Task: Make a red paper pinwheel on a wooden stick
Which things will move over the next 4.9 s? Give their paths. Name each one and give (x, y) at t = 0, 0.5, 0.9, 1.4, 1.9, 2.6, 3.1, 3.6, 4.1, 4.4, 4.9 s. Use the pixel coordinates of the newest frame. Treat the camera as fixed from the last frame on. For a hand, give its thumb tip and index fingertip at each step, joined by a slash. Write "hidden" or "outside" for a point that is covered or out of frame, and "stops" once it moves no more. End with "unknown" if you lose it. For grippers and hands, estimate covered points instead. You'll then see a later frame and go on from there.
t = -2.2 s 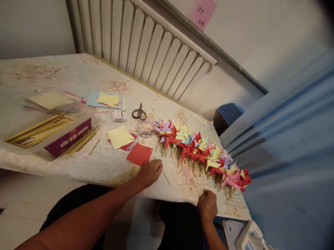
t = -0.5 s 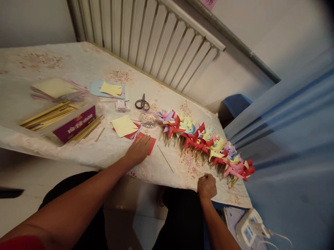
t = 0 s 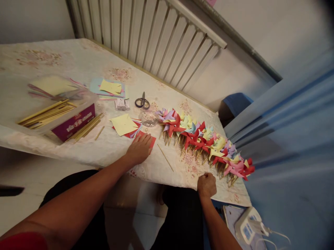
red paper square: (145, 143) (145, 143) (145, 143) (145, 143) (145, 143) (145, 143) (145, 143) (144, 143) (143, 143) (147, 148) (150, 151)
left hand: (151, 147)/(153, 139) (152, 148)/(154, 139) (152, 149)/(155, 139) (152, 151)/(154, 140) (152, 153)/(154, 143) (156, 151)/(157, 146) (154, 150)/(154, 149) (146, 151)/(146, 149) (150, 149)/(150, 150) (153, 154)/(153, 155) (154, 155)/(153, 156)

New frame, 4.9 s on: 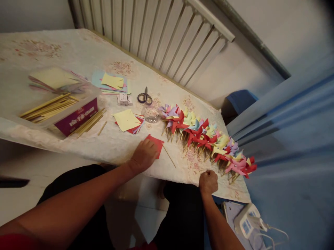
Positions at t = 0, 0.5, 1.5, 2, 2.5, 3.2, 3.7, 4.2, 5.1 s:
thin wooden stick: (169, 156) (169, 156) (174, 151) (167, 145) (166, 142) (164, 142) stops
left hand: (157, 151)/(155, 152) (157, 148)/(160, 146) (159, 147)/(162, 145) (170, 138)/(165, 140) (165, 130)/(161, 133) (164, 129)/(160, 132) (164, 129)/(160, 132) (164, 130)/(161, 133) (164, 132)/(162, 133)
right hand: (208, 173)/(206, 172) (191, 163)/(189, 161) (177, 157)/(173, 153) (167, 147)/(166, 147) (168, 150)/(168, 152) (166, 149)/(166, 151) stops

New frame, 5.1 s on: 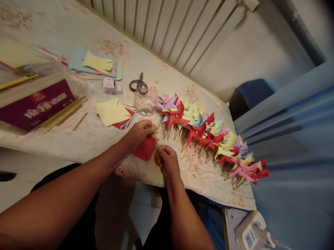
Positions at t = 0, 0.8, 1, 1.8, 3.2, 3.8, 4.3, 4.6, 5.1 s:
left hand: (157, 129)/(155, 130) (151, 122)/(148, 125) (150, 122)/(147, 124) (149, 121)/(148, 122) stops

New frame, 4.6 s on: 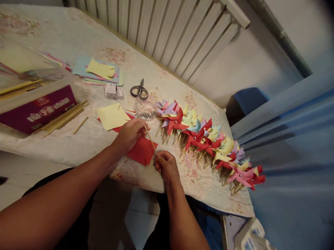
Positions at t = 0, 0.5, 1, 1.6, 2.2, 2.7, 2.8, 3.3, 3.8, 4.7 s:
left hand: (147, 123)/(146, 126) (148, 124)/(146, 127) (149, 125)/(145, 128) (149, 126)/(146, 129) (149, 126)/(146, 129) (150, 125)/(145, 127) (150, 125)/(145, 127) (150, 126)/(144, 127) (148, 126)/(144, 127) (151, 129)/(146, 129)

